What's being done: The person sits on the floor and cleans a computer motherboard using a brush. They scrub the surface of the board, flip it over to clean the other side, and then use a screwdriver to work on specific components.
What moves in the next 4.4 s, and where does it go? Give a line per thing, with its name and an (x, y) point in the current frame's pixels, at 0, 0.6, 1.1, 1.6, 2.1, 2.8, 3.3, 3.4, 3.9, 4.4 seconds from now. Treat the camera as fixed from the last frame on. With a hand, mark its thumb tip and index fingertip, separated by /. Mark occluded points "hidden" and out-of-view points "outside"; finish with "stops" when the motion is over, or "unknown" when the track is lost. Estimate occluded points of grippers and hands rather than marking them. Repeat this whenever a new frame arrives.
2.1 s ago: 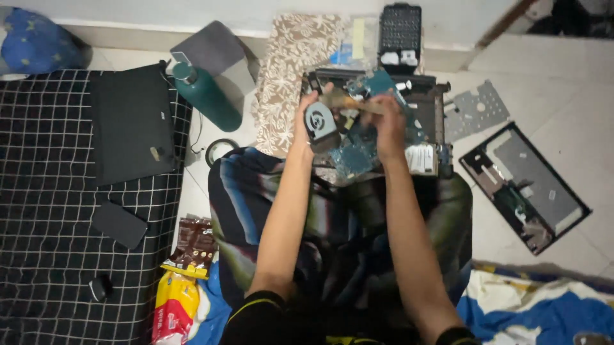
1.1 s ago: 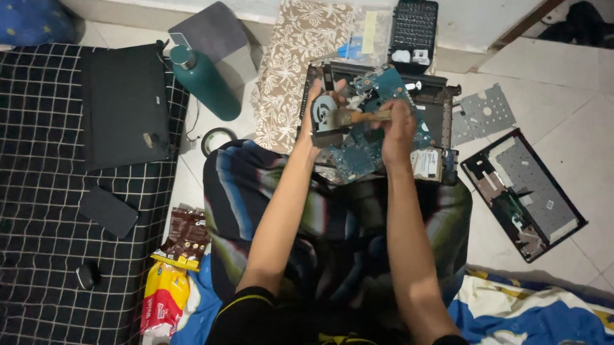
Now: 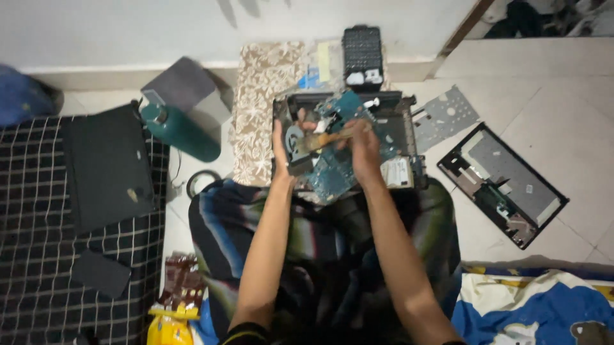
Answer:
wooden-handled brush: (333, 137) (336, 142) (337, 140) (339, 139) (343, 136) (340, 141) (338, 143) (339, 138) (342, 140) (345, 134)
left hand: (279, 119)/(305, 111) (299, 123)/(294, 105) (298, 127)/(297, 111) (298, 123)/(300, 113) (299, 122)/(297, 108) (296, 124)/(300, 109) (299, 124)/(304, 110) (299, 125)/(299, 111) (299, 131)/(298, 117) (300, 128)/(300, 116)
right hand: (359, 122)/(346, 127) (342, 128)/(340, 133) (346, 130)/(337, 141) (347, 130)/(336, 140) (345, 129)/(336, 139) (345, 132)/(339, 141) (347, 131)/(338, 142) (347, 128)/(337, 131) (346, 130)/(340, 135) (347, 127)/(339, 137)

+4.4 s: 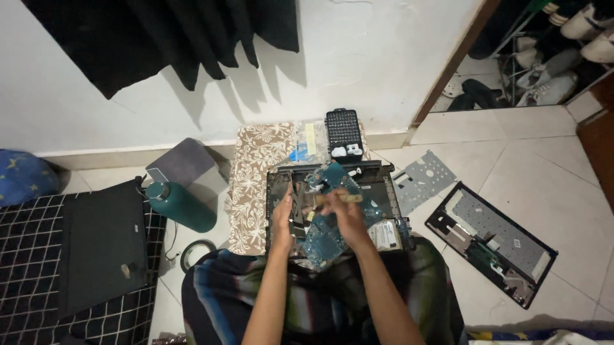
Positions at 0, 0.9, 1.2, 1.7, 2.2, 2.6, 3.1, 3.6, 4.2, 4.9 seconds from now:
wooden-handled brush: (331, 199) (329, 210) (329, 209) (355, 196) (362, 200) (363, 200) (358, 202) (355, 202) (357, 203) (363, 189)
laptop cooling fan with heatsink: (296, 211) (297, 211) (296, 212) (296, 212) (296, 213) (274, 207) (276, 197) stops
crumpled white tissue: (312, 195) (312, 195) (312, 195) (312, 195) (312, 195) (312, 195) (312, 195) (315, 195) (309, 176) (276, 157)
left hand: (289, 196)/(290, 185) (290, 196)/(293, 182) (290, 195)/(293, 183) (289, 196)/(292, 183) (290, 195)/(293, 183) (259, 193)/(270, 179) (272, 186)/(276, 164) (305, 193)/(300, 188) (311, 185)/(303, 182) (312, 180)/(310, 167)
right hand: (332, 194)/(326, 202) (329, 198)/(326, 211) (329, 198)/(326, 208) (356, 186)/(348, 197) (360, 188)/(350, 203) (362, 186)/(353, 202) (364, 190)/(354, 200) (361, 189)/(353, 202) (362, 191)/(356, 202) (369, 188)/(361, 185)

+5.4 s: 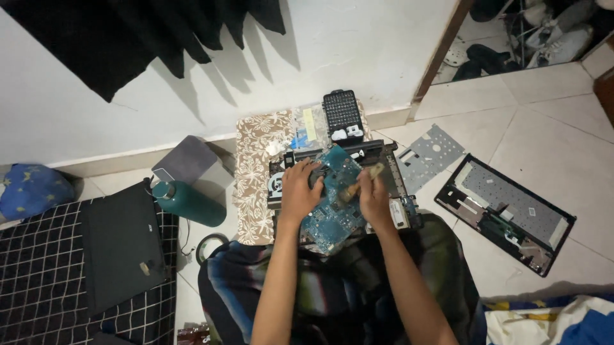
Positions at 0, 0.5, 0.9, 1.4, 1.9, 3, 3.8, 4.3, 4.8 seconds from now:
black, white and yellow screwdriver: (317, 182) (314, 182) (316, 185) (314, 196) (314, 194) (314, 208) (326, 200) (307, 174) (292, 163)
left hand: (323, 178)/(320, 165) (327, 182)/(321, 184) (321, 187)/(314, 186) (320, 189)/(312, 191) (316, 187)/(310, 191) (318, 192)/(322, 181) (317, 195)/(319, 183) (308, 179)/(313, 182) (296, 178)/(305, 185)

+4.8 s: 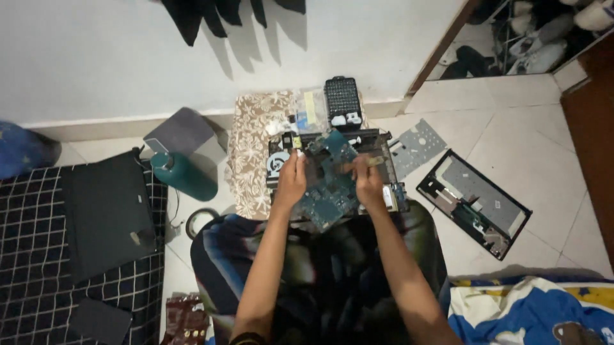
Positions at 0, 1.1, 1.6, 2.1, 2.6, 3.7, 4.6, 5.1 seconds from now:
wooden-handled brush: (357, 165) (381, 149) (392, 160) stops
blue-green motherboard: (333, 179) (333, 179) (333, 179) (333, 179) (339, 181) (352, 178) (348, 151) (344, 149)
black, white and yellow screwdriver: (297, 143) (329, 158) (335, 159) (331, 157) (375, 157) (429, 195) (403, 207) (388, 196)
left hand: (300, 158)/(307, 165) (333, 170)/(329, 168) (335, 171)/(331, 167) (332, 168)/(325, 175) (329, 165)/(323, 170) (341, 169)/(336, 173) (329, 154)/(327, 150) (328, 154)/(327, 152)
right hand: (362, 157)/(354, 165) (380, 168)/(375, 151) (368, 170)/(363, 150) (362, 171)/(361, 160) (365, 157)/(359, 161) (413, 183)/(417, 182) (395, 197)/(393, 192) (368, 193)/(380, 187)

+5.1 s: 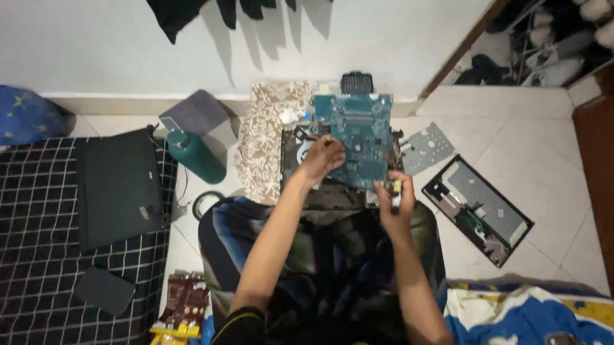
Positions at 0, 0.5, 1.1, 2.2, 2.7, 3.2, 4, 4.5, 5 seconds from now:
laptop cooling fan with heatsink: (305, 151) (305, 151) (322, 169) (319, 169) (296, 166) (307, 164) stops
blue-green motherboard: (357, 139) (364, 145) (382, 145) (387, 151) (391, 155) (356, 137) (325, 136) stops
black, white and yellow screwdriver: (396, 188) (402, 191) (428, 190) (441, 198) (445, 204) (405, 200) (434, 225) (396, 228) (391, 227)
left hand: (340, 144)/(338, 142) (338, 154)/(343, 146) (330, 183)/(327, 161) (331, 191)/(315, 152) (286, 191)/(300, 152) (327, 208)/(329, 165) (333, 194)/(306, 155) (330, 200)/(307, 166) (331, 201)/(309, 166)
right hand: (376, 184)/(389, 178) (380, 183)/(391, 182) (406, 178)/(416, 181) (422, 183)/(433, 189) (430, 186)/(439, 195) (390, 187)/(396, 190) (460, 233)/(421, 210) (383, 217)/(380, 213) (372, 219)/(372, 215)

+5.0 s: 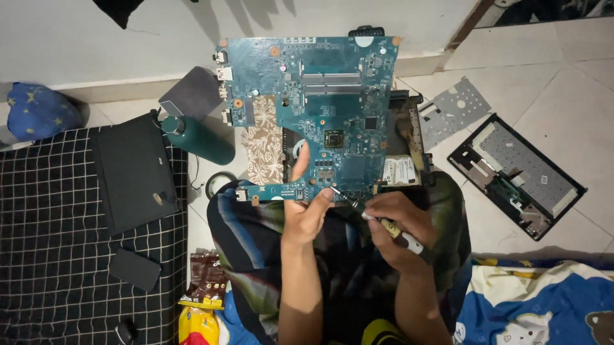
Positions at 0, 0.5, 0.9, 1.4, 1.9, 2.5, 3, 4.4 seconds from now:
blue-green motherboard: (321, 117) (323, 116) (325, 116) (324, 116) (325, 117) (326, 118) (326, 118) (290, 114)
black, white and yellow screwdriver: (390, 227) (387, 225) (389, 223) (388, 223) (395, 224) (391, 222) (395, 218) (379, 216)
left hand: (330, 190)/(305, 152) (334, 189)/(307, 150) (335, 190)/(310, 151) (334, 190)/(310, 151) (335, 191)/(311, 149) (333, 191)/(310, 148) (332, 190)/(308, 146) (310, 178)/(288, 156)
right hand: (368, 218)/(368, 213) (367, 216)/(368, 208) (370, 213)/(371, 204) (368, 213)/(372, 204) (374, 211)/(375, 201) (371, 211)/(370, 200) (376, 209)/(375, 199) (344, 207)/(341, 206)

